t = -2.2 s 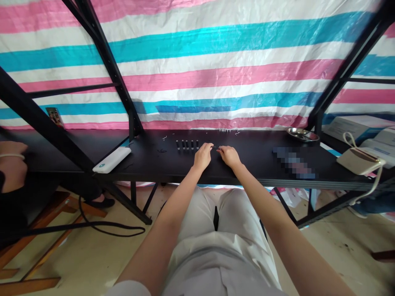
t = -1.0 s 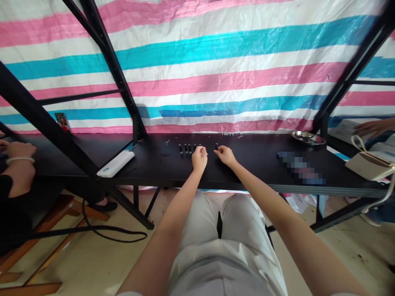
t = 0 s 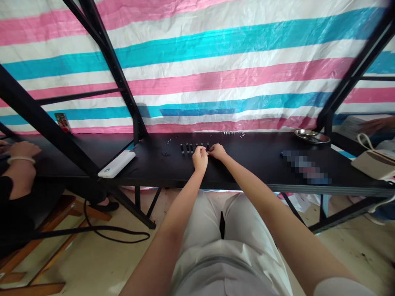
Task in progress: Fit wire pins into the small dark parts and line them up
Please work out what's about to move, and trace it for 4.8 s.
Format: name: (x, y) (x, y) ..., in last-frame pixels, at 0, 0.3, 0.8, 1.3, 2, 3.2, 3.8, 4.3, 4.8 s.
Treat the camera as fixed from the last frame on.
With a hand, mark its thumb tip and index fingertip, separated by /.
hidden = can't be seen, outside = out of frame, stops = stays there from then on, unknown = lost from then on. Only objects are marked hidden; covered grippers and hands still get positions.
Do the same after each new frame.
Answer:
small dark cylindrical part: (208, 147) (208, 147) (208, 147) (208, 147) (208, 147) (208, 147) (224, 148) (224, 152) (221, 151)
clear piece with wire pin: (208, 152) (208, 152) (208, 152) (208, 152) (208, 152) (208, 152) hidden hidden (224, 152)
left hand: (203, 149)/(206, 150) (215, 153)/(217, 154) (225, 164)/(227, 158) (225, 164)/(227, 158) (225, 164)/(226, 157) (203, 152)/(207, 153) (212, 155)/(216, 157) (222, 155)/(224, 158) (219, 152)/(221, 151)
right hand: (208, 154)/(210, 152) (219, 157)/(220, 155) (230, 160)/(229, 154) (230, 160)/(229, 154) (230, 161)/(230, 155) (207, 152)/(209, 151) (222, 154)/(224, 154) stops

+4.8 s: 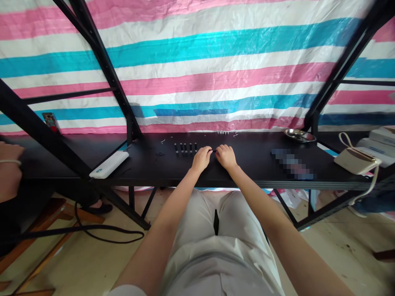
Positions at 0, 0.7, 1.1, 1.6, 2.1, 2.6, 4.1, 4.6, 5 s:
small dark cylindrical part: (213, 150) (212, 151) (212, 152) (234, 139) stops
small dark cylindrical part: (196, 146) (196, 146) (196, 146) (196, 146) (196, 146) (196, 146) hidden (198, 147) (206, 150)
clear piece with wire pin: (216, 151) (215, 151) hidden hidden hidden (235, 142) (238, 139) stops
clear piece with wire pin: (196, 151) (196, 151) (196, 151) (196, 151) (196, 151) (196, 151) hidden hidden (214, 149)
left hand: (211, 151)/(213, 150) (210, 152)/(212, 151) (211, 154)/(213, 153) (210, 153)/(212, 153) (209, 153)/(212, 153) (207, 154)/(211, 153) (200, 151)/(194, 139) (200, 150)/(199, 145) (209, 151)/(207, 152)
right hand: (217, 152)/(216, 153) (215, 153)/(214, 153) (213, 156)/(212, 156) (233, 143)/(233, 145) (232, 144)/(234, 145) (234, 145)/(236, 145) (238, 134)/(240, 132) (227, 145)/(226, 143) (218, 149)/(217, 146)

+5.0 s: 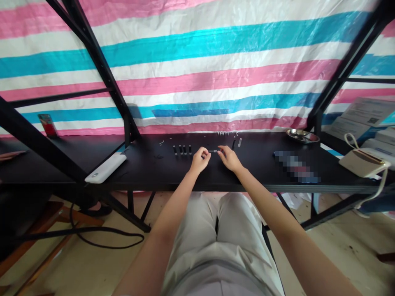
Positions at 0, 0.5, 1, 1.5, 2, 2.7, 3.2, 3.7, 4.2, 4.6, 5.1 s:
small dark cylindrical part: (206, 152) (208, 152) (207, 151) (207, 151) (207, 152) (204, 151) (201, 150) (218, 152) (235, 146) stops
clear piece with wire pin: (215, 151) (216, 152) (217, 152) (218, 152) (217, 152) (214, 151) (218, 150) hidden hidden hidden (238, 146)
left hand: (209, 154)/(207, 155) (212, 156)/(209, 154) (209, 154)/(208, 152) (209, 154)/(209, 152) (208, 151)/(208, 156) (203, 148)/(204, 158) (203, 151)/(204, 152) (211, 156)/(209, 154) (208, 157)/(209, 156) stops
right hand: (219, 152)/(217, 149) (218, 153)/(217, 155) (219, 152)/(219, 156) (219, 151)/(219, 156) (218, 152)/(218, 156) (218, 153)/(217, 153) (220, 152)/(218, 152) (220, 153)/(219, 155) (234, 147)/(235, 148) (233, 147)/(234, 147) (237, 149)/(239, 149)

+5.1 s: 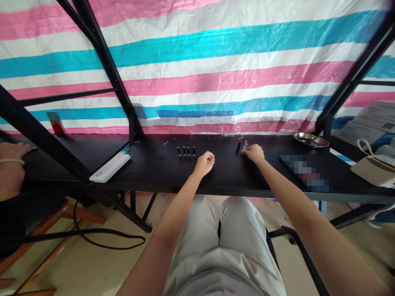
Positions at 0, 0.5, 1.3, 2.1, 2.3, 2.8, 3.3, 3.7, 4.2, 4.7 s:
small dark cylindrical part: (194, 150) (194, 150) hidden (199, 153) (204, 157) (213, 156) stops
clear piece with wire pin: (194, 155) (194, 155) hidden hidden (210, 159) (221, 157) stops
left hand: (213, 160)/(214, 159) (212, 160)/(214, 159) (204, 154)/(196, 143) (204, 150)/(200, 149) (206, 150)/(205, 152) (215, 156)/(214, 155) (215, 158)/(214, 157) (214, 155)/(213, 161) (213, 155)/(212, 155) (215, 158)/(214, 158)
right hand: (242, 152)/(245, 152) (242, 151)/(246, 151) (243, 155)/(249, 154) (223, 153)/(223, 157) stops

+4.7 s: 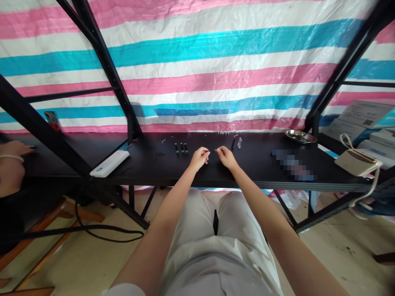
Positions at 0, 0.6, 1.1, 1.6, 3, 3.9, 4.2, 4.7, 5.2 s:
small dark cylindrical part: (206, 151) (205, 151) (205, 151) (210, 153) (232, 148) stops
small dark cylindrical part: (185, 146) (185, 146) (185, 146) (185, 146) (185, 146) (185, 146) (185, 146) (190, 146) (194, 148)
clear piece with wire pin: (216, 150) (214, 150) (212, 153) hidden (239, 149) stops
left hand: (210, 152)/(209, 153) (205, 148)/(205, 156) (205, 152)/(206, 150) (210, 154)/(211, 154) (210, 156)/(210, 155) (193, 148)/(181, 143) (194, 149)/(182, 142) (195, 146)/(191, 141) (196, 144)/(195, 144)
right hand: (217, 149)/(217, 153) (217, 150)/(216, 152) (215, 155)/(213, 154) (213, 156)/(211, 156) (238, 150)/(240, 150) (219, 152)/(221, 157) stops

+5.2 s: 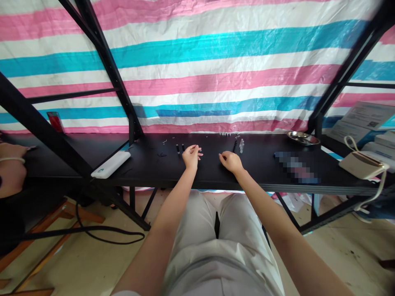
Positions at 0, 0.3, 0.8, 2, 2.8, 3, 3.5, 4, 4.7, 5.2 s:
small dark cylindrical part: (196, 149) (209, 150) (211, 153) (210, 154) (209, 154) (204, 152) (223, 151) (235, 150) (234, 153) (234, 153)
clear piece with wire pin: hidden (217, 151) (221, 153) (220, 154) (216, 155) (219, 151) hidden hidden (241, 153) (240, 151)
left hand: (198, 145)/(197, 145) (208, 148)/(208, 148) (213, 154)/(212, 152) (211, 151)/(210, 157) (209, 153)/(209, 153) (206, 152)/(206, 151) (214, 155)/(213, 154) (213, 156)/(212, 156) (213, 156)/(212, 156) (202, 151)/(197, 145)
right hand: (220, 155)/(222, 160) (219, 154)/(218, 154) (222, 151)/(221, 157) (221, 152)/(220, 158) (218, 157)/(217, 157) (221, 154)/(219, 154) (224, 153)/(223, 152) (235, 150)/(235, 151) (241, 153)/(242, 154) (239, 151)/(246, 150)

